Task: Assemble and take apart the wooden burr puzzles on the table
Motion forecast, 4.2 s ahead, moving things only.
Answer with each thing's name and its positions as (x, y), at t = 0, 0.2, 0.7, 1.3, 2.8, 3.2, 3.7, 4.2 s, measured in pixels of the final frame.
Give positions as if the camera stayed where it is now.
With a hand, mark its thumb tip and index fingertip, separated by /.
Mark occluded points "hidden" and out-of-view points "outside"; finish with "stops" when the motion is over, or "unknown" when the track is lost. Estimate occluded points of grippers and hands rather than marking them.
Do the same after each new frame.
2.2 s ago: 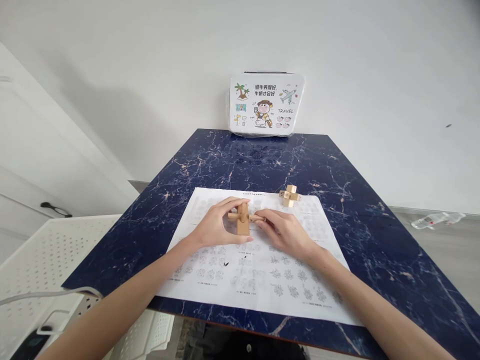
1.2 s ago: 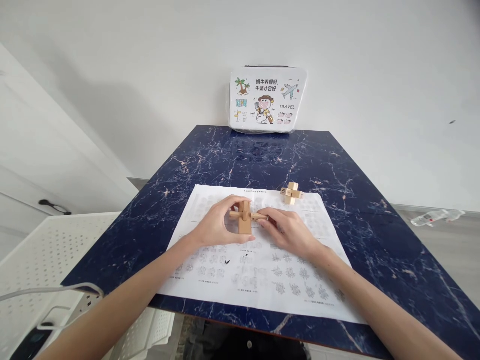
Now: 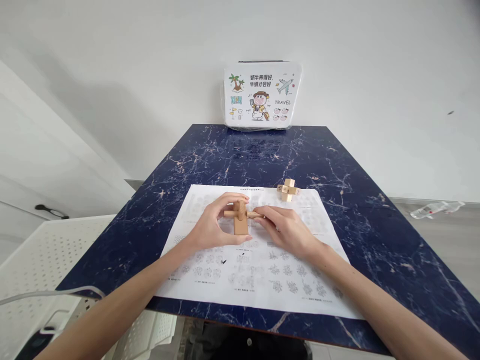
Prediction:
brown wooden puzzle piece with C-shaped notch: (241, 222) (240, 213) (242, 209) (217, 232) (174, 208) stops
brown wooden puzzle piece with slot: (240, 209) (238, 213) (239, 214) (243, 207) (236, 211) (218, 192) (221, 204) (222, 208)
brown wooden puzzle piece with T-shaped notch: (249, 215) (249, 212) (251, 211) (253, 206) (244, 214) (249, 198) (253, 202) (254, 205)
left hand: (252, 239)/(251, 205) (250, 238)/(249, 193) (246, 224)/(254, 199) (231, 195)/(245, 196) (238, 226)/(245, 194) (227, 203)/(227, 179) (233, 217)/(229, 189) (233, 219)/(231, 193)
right hand: (258, 219)/(252, 220) (262, 216)/(252, 215) (269, 214)/(252, 210) (264, 209)/(255, 206) (259, 218)/(248, 213) (269, 206)/(260, 202) (264, 206)/(264, 203) (260, 212)/(261, 207)

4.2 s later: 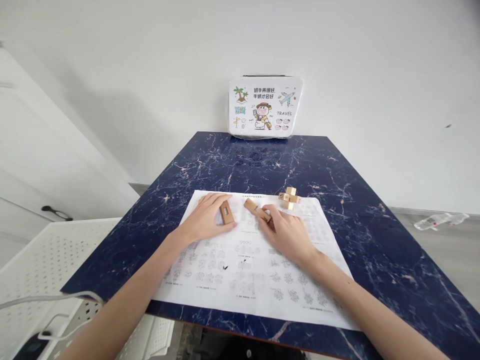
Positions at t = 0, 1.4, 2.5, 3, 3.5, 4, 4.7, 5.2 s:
brown wooden puzzle piece with slot: (226, 213) (214, 211) hidden (192, 205) stops
brown wooden puzzle piece with T-shaped notch: (257, 211) (219, 208) (207, 201) (202, 197) stops
pale wooden puzzle piece: (289, 197) (289, 197) (292, 198) (287, 199) (255, 217) (245, 218) stops
pale wooden puzzle piece with OK mark: (284, 197) (284, 197) (284, 196) (282, 198) (250, 217) stops
pale wooden puzzle piece with notch: (295, 199) (295, 199) (298, 200) (292, 200) (261, 216) (252, 219) stops
left hand: (236, 225)/(235, 198) (225, 213)/(225, 202) (220, 198)/(214, 188) (231, 208)/(232, 205) (246, 227)/(244, 202) (253, 236)/(254, 211) (251, 232)/(254, 212) (250, 233)/(254, 203)
right hand: (262, 218)/(263, 214) (256, 225)/(250, 224) (286, 197)/(286, 191) (290, 193)/(297, 194) (263, 215)/(263, 212) (255, 226)/(255, 216) (256, 226)/(254, 218) (255, 226)/(261, 233)

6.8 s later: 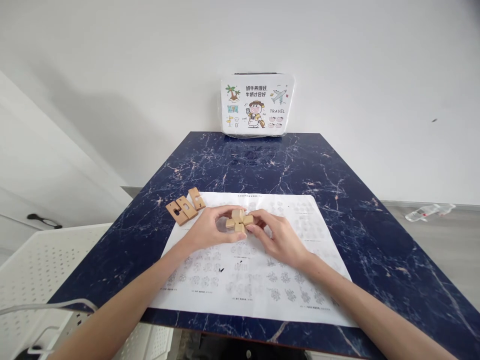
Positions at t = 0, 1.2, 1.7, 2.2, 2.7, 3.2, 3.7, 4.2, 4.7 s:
right hand: (249, 226)/(247, 224) (251, 226)/(245, 224) (251, 226)/(248, 227) (251, 223)/(249, 222) (249, 228)/(249, 230) (252, 229)/(256, 236) (248, 234)/(251, 242) (249, 229)/(246, 228) (251, 220)/(242, 216)

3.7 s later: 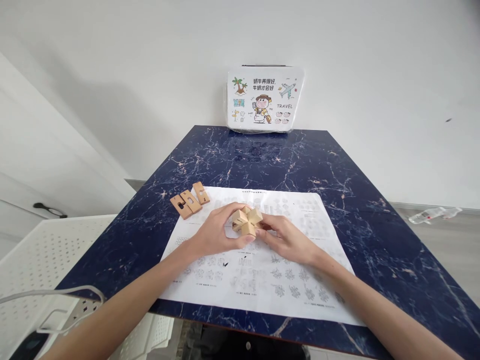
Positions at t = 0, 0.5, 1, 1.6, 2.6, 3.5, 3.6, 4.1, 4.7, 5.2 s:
pale wooden puzzle piece: (247, 221) (248, 216) (248, 218) (244, 218) (246, 225) (242, 242) (243, 237) (245, 219) (228, 191) (219, 203)
pale wooden puzzle piece with OK mark: (243, 218) (243, 214) (241, 219) (248, 217) (249, 221) (247, 235) (247, 228) (238, 215) (248, 211) (251, 206)
pale wooden puzzle piece with notch: (253, 217) (254, 212) (251, 223) (244, 224) (245, 232) (248, 251) (249, 245) (252, 220) (256, 214) (257, 209)
right hand: (253, 229)/(256, 237) (254, 224)/(251, 223) (257, 215)/(247, 211) (253, 224)/(253, 214) (253, 227)/(254, 224) (251, 240)/(241, 233) (251, 235)/(245, 223) (250, 227)/(257, 236) (257, 216)/(274, 230) (261, 208)/(276, 227)

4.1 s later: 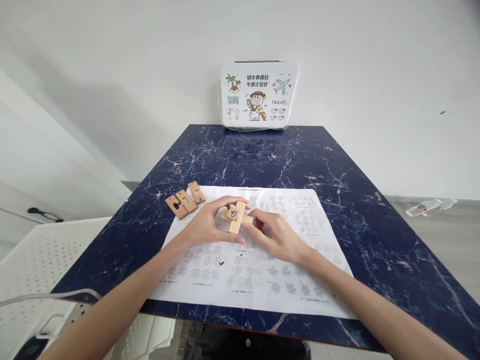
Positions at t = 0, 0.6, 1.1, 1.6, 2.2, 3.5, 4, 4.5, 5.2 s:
pale wooden puzzle piece: (237, 218) (220, 191) (212, 203) (207, 199) stops
pale wooden puzzle piece with OK mark: (232, 214) (242, 210) (245, 205) (240, 221) (218, 203) (214, 199) stops
pale wooden puzzle piece with notch: (246, 219) (250, 213) (250, 208) (246, 213) (243, 203) (221, 195) stops
left hand: (246, 245)/(249, 205) (233, 204)/(227, 180) (233, 210)/(228, 180) (252, 237)/(248, 206) (234, 209)/(227, 187) (244, 229)/(242, 228) stops
right hand: (244, 226)/(252, 235) (252, 215)/(269, 228) (255, 206)/(271, 225) (251, 211)/(271, 227) (251, 216)/(248, 211) (251, 221)/(245, 226) (251, 225)/(252, 234) stops

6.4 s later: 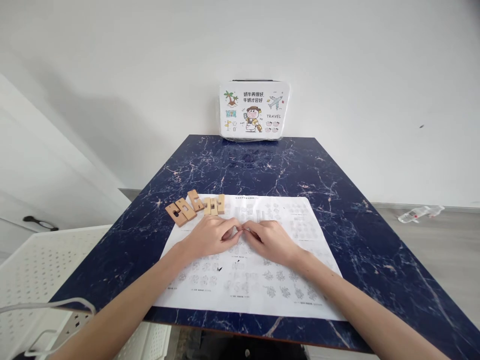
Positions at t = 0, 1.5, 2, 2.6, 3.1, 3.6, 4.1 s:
brown wooden puzzle piece with C-shaped notch: (175, 214) (183, 208) (211, 212) (233, 229) (231, 223) (233, 217) (235, 209)
brown wooden puzzle piece with slot: (185, 209) (188, 203) (217, 207) (242, 225) stops
brown wooden puzzle piece with T-shaped notch: (196, 200) (194, 202) (224, 204) (253, 224) (252, 223) (254, 217) (263, 200)
left hand: (240, 233)/(237, 234) (201, 210)/(188, 192) (228, 217)/(217, 186) (255, 241)/(255, 207) (236, 247)/(240, 202) (238, 237)/(240, 200) (242, 225)/(236, 191)
right hand: (248, 232)/(244, 238) (248, 232)/(240, 235) (250, 217)/(244, 221) (255, 210)/(252, 213) (250, 242)/(246, 207) (251, 234)/(250, 203) (258, 215)/(263, 186)

